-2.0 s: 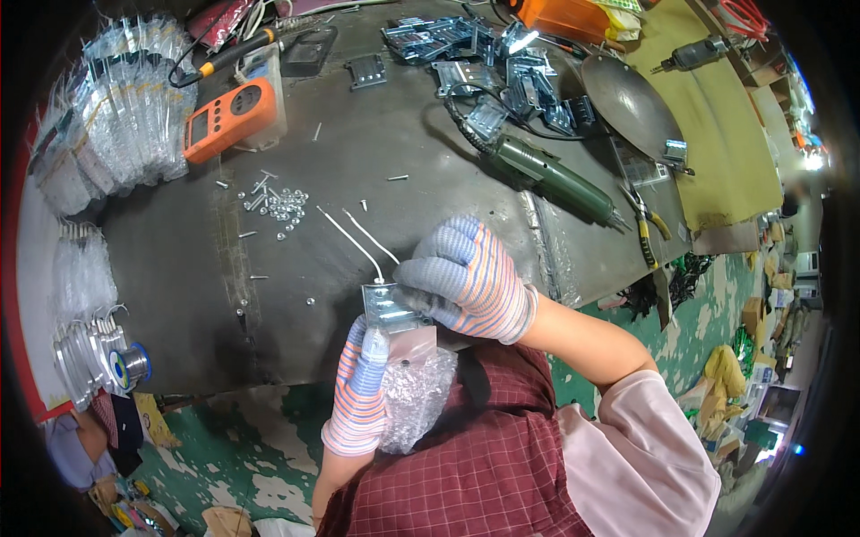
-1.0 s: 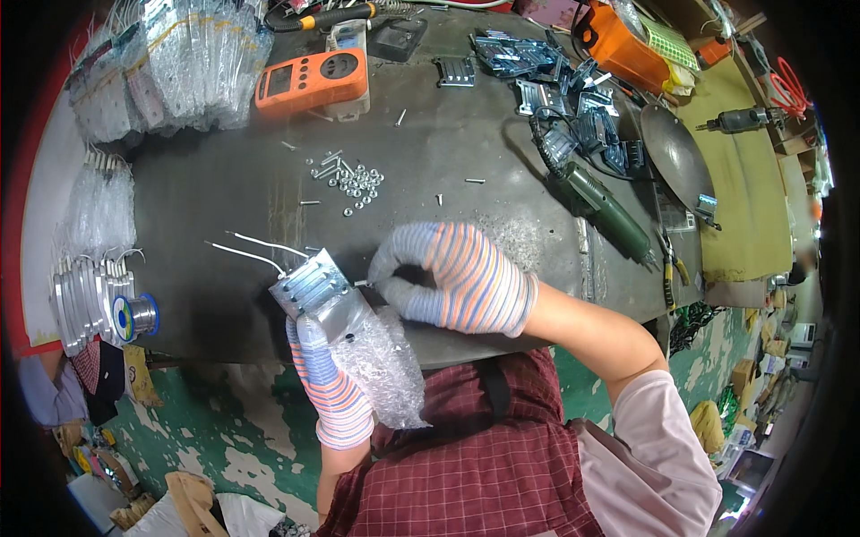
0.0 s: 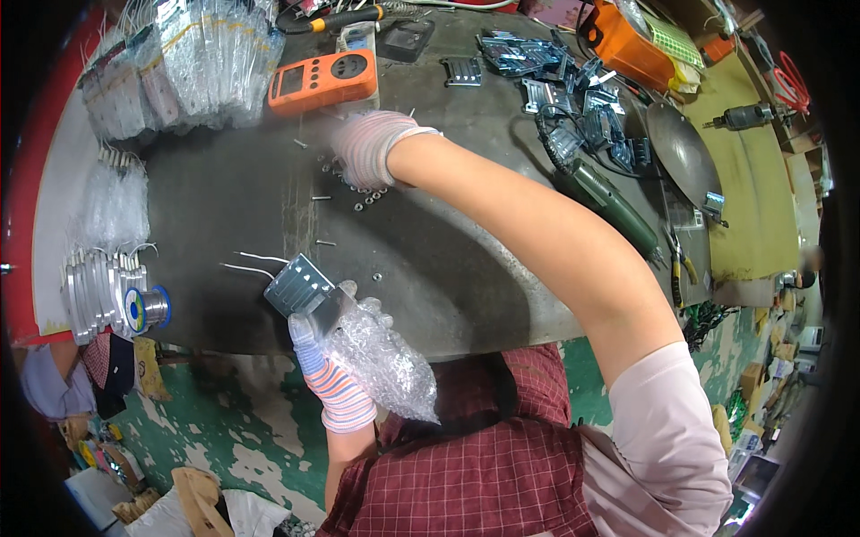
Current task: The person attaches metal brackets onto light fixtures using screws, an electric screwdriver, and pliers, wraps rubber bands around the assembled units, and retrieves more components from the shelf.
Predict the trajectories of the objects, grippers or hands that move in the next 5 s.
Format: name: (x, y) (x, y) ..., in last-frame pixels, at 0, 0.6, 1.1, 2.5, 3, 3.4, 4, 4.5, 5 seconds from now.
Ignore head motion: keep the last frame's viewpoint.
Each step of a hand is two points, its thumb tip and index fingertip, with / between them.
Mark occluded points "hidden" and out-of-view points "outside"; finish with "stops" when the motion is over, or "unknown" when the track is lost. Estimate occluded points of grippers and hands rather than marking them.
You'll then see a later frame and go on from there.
bubble-wrapped fixture with white wires: (360, 342) (381, 339) (463, 338) (573, 297) (634, 291) (610, 318) (547, 349) stops
ribbed metal bracket: (298, 286) (324, 273) (434, 267) (563, 236) (552, 248) (542, 260) (525, 279) stops
ribbed metal bracket: (462, 71) (462, 71) (462, 71) hidden hidden (493, 161) (502, 290) stops
left hand: (286, 316)/(345, 289) (308, 303)/(363, 284) (417, 297)/(434, 285) (578, 291)/(551, 242) (465, 82)/(482, 64) (473, 152)/(469, 143) (478, 283)/(471, 275) (465, 285)/(458, 279) (471, 281)/(467, 276)
right hand: (365, 175)/(362, 165) (451, 240)/(441, 230) (482, 283)/(475, 268) (562, 319)/(589, 248) (662, 278)/(636, 237) (633, 325)/(618, 264) (560, 361)/(528, 285) stops

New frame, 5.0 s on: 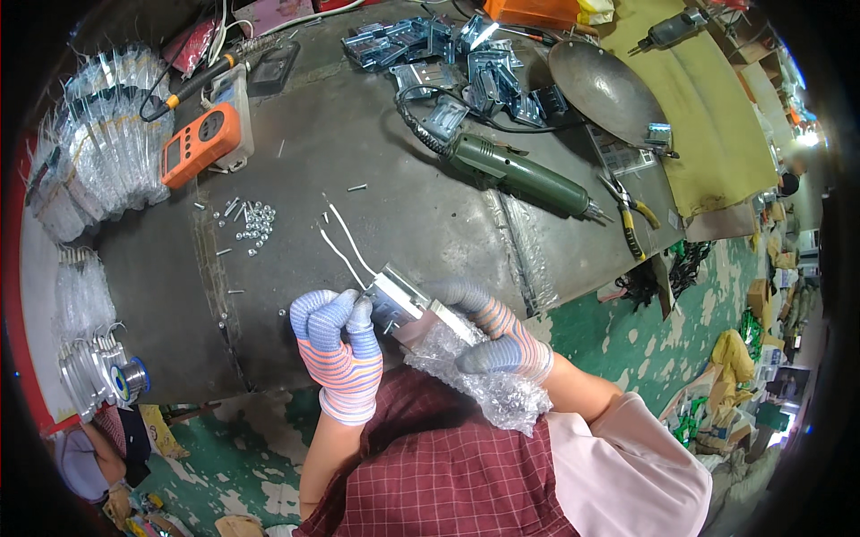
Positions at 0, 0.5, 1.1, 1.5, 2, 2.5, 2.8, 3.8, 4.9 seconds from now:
bubble-wrapped fixture with white wires: (454, 356) (448, 358) (422, 353) (442, 364) (442, 369) stops
ribbed metal bracket: (408, 283) (406, 284) (403, 285) (412, 290) (423, 297) (419, 307) stops
ribbed metal bracket: (390, 306) (389, 303) (393, 285) (417, 290) (414, 298) (412, 309) stops
green electric screwdriver: (521, 176) (521, 176) (521, 176) (521, 176) (520, 173) (586, 263) (556, 279) stops
left hand: (364, 299)/(353, 296) (368, 296)/(357, 293) (392, 309)/(385, 299) (417, 319)/(407, 307) (414, 320)/(406, 309) (406, 331)/(402, 320) (402, 334)/(398, 324) (256, 267)/(245, 252) (335, 305)/(332, 293)
right hand: (464, 367)/(421, 290) (445, 376)/(424, 303) (423, 363)/(424, 296) (426, 290)/(414, 268) (524, 196)/(522, 147) (623, 246)/(584, 202) (593, 260)/(566, 232) (598, 261)/(571, 238) (596, 260)/(569, 246)

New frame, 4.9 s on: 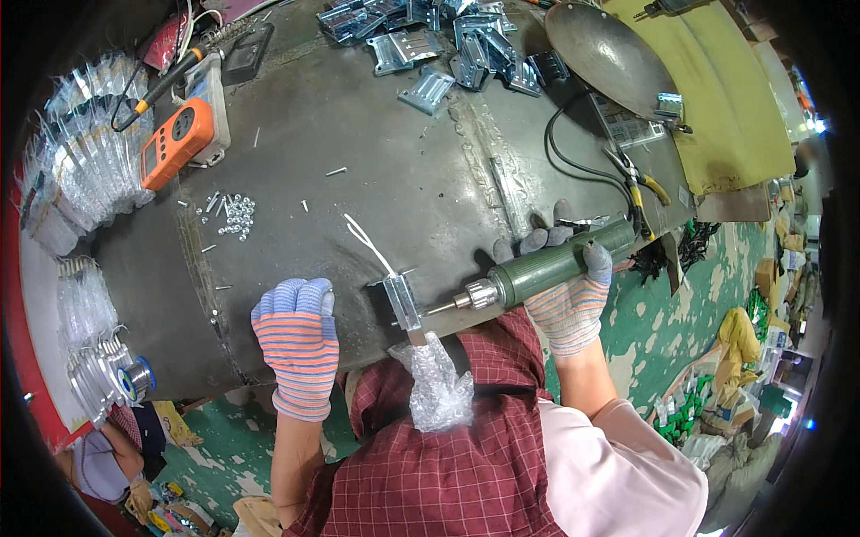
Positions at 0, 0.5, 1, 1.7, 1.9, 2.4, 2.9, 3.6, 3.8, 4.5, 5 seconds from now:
bubble-wrapped fixture with white wires: (430, 368) (430, 368) (433, 369) (433, 365) (431, 365) (428, 370) (427, 370) (383, 265) stops
ribbed metal bracket: (407, 301) (407, 301) (408, 301) (407, 302) (406, 302) (405, 300) (402, 300) (416, 335) (421, 333) stops
ribbed metal bracket: (396, 303) (396, 303) (399, 303) (396, 304) (397, 305) (396, 303) (393, 304) (406, 337) (412, 337) stops
left hand: (322, 294)/(317, 283) (377, 329)/(372, 317) (388, 332)/(378, 320) (396, 330)/(385, 324) (396, 330)/(386, 325) (426, 379)/(375, 308) (423, 375)/(385, 304) (406, 356)/(404, 339) (399, 358)/(401, 345) (240, 239)/(235, 231) (391, 343)/(383, 330)
right hand: (600, 244)/(570, 228) (598, 245)/(568, 205) (597, 250)/(574, 216) (591, 261)/(575, 217) (587, 264)/(577, 212) (597, 251)/(566, 207) (587, 253)/(561, 207) (613, 246)/(586, 206) (590, 250)/(566, 219) (597, 247)/(568, 215) (604, 251)/(569, 211)

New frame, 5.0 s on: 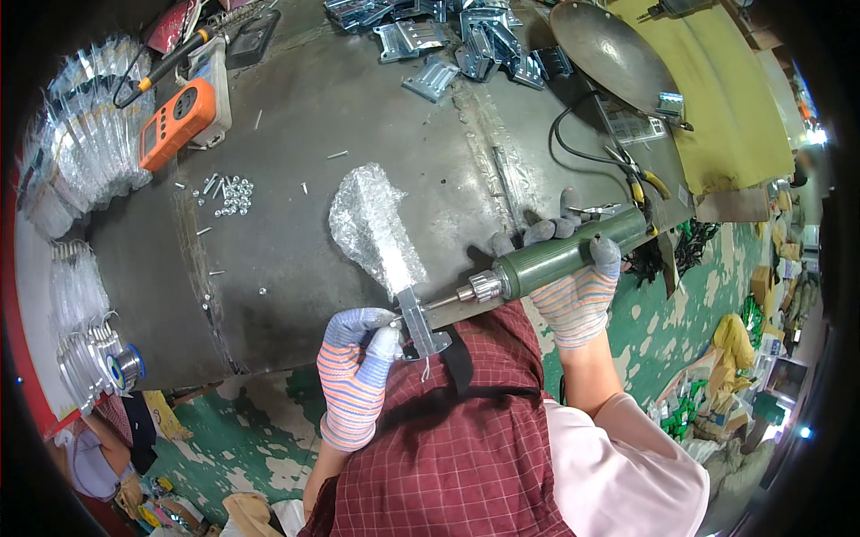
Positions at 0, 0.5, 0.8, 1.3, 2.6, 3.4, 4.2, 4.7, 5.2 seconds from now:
bubble-wrapped fixture with white wires: (384, 248) (383, 251) (380, 249) (383, 251) (359, 204) (379, 189) hidden hidden hidden
ribbed metal bracket: (421, 324) (419, 327) (417, 325) (415, 332) hidden (411, 279) hidden hidden hidden
green electric screwdriver: (562, 258) (562, 261) (560, 257) (573, 261) (553, 151) stops
left hand: (388, 333)/(380, 320) (389, 332)/(378, 319) (388, 333)/(373, 323) (381, 326)/(371, 320) (389, 329)/(314, 256) (396, 244)/(392, 216) (413, 149)/(417, 154) (424, 192)/(439, 199) (424, 277)/(424, 213)
right hand: (606, 241)/(570, 202) (600, 248)/(580, 206) (599, 250)/(578, 202) (587, 279)/(592, 199) (399, 332)/(388, 300) (526, 269)/(516, 241) unknown

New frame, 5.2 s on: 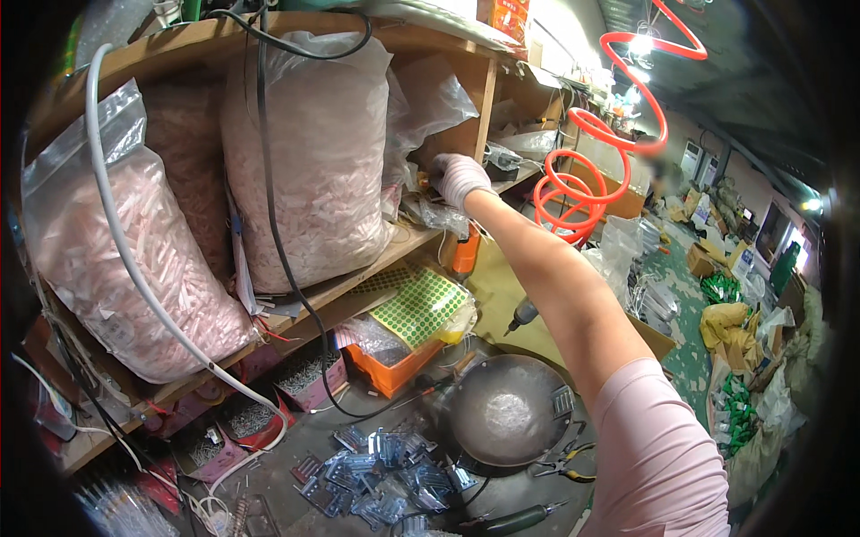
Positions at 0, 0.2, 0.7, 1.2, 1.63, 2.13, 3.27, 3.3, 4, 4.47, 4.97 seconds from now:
bunch of yellow rubber bands: hidden (425, 155) (453, 158) (523, 392) (532, 379) (529, 399) (521, 488) stops
small green circuit board: hidden hidden (440, 177) (484, 303) (508, 381) (508, 409) (498, 404) stops
single yellow rubber band: hidden hidden hidden hidden hidden hidden hidden hidden (528, 467) outside outside
right hand: (436, 174)/(434, 165) (440, 143)/(441, 140) (465, 156)/(463, 154) (519, 380)/(512, 374) (530, 363)/(528, 356) (538, 383)/(533, 375) (530, 481)/(522, 476) (526, 481)/(518, 476) (537, 476)/(531, 468) outside outside

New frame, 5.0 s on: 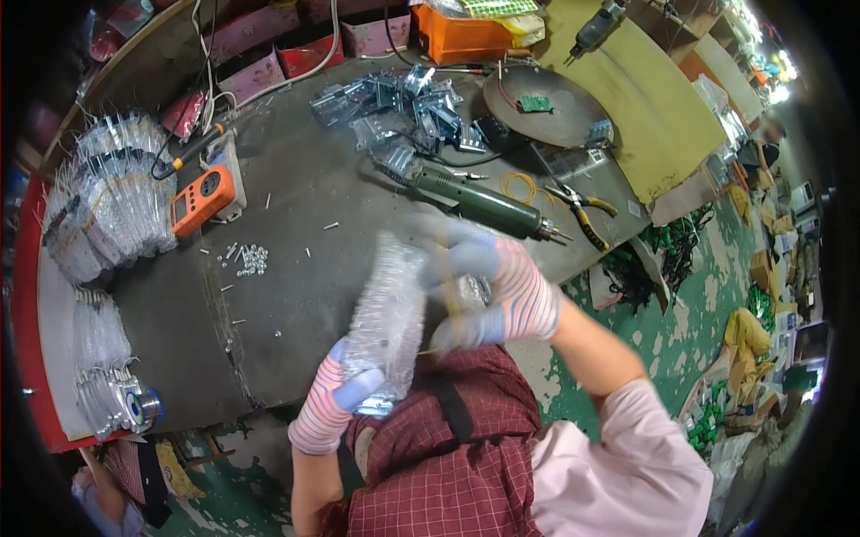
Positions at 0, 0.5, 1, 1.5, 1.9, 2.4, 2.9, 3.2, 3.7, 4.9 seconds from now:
bubble-wrapped fixture with white wires: (387, 322) (338, 284) (384, 360) (124, 326) (88, 210) (93, 225) stops
ribbed metal bracket: (376, 405) (369, 388) hidden hidden hidden hidden hidden hidden hidden hidden
single yellow rubber band: (450, 289) (321, 329) (401, 364) hidden hidden hidden hidden hidden hidden hidden
stack of bubble-wrapped fixtures: (101, 329) (101, 329) (101, 329) (101, 329) (101, 329) (101, 329) (101, 329) (101, 329) (96, 342) (117, 305)
left hand: (388, 382)/(399, 335) (360, 360)/(347, 327) (327, 392)/(294, 358) (133, 309)/(104, 298) (105, 194)/(69, 200) (125, 223)/(82, 221) (142, 326)/(130, 317) (156, 355)/(148, 351) (135, 346)/(128, 363) (149, 338)/(141, 351)
right hand: (429, 336)/(413, 284) (398, 406)/(364, 364) (392, 388)/(381, 349) (383, 341)/(362, 317) (381, 348)/(373, 337) (381, 347)/(371, 336) (381, 345)/(367, 335) (387, 338)/(372, 330) (269, 362)/(261, 350) (138, 275)/(133, 269)

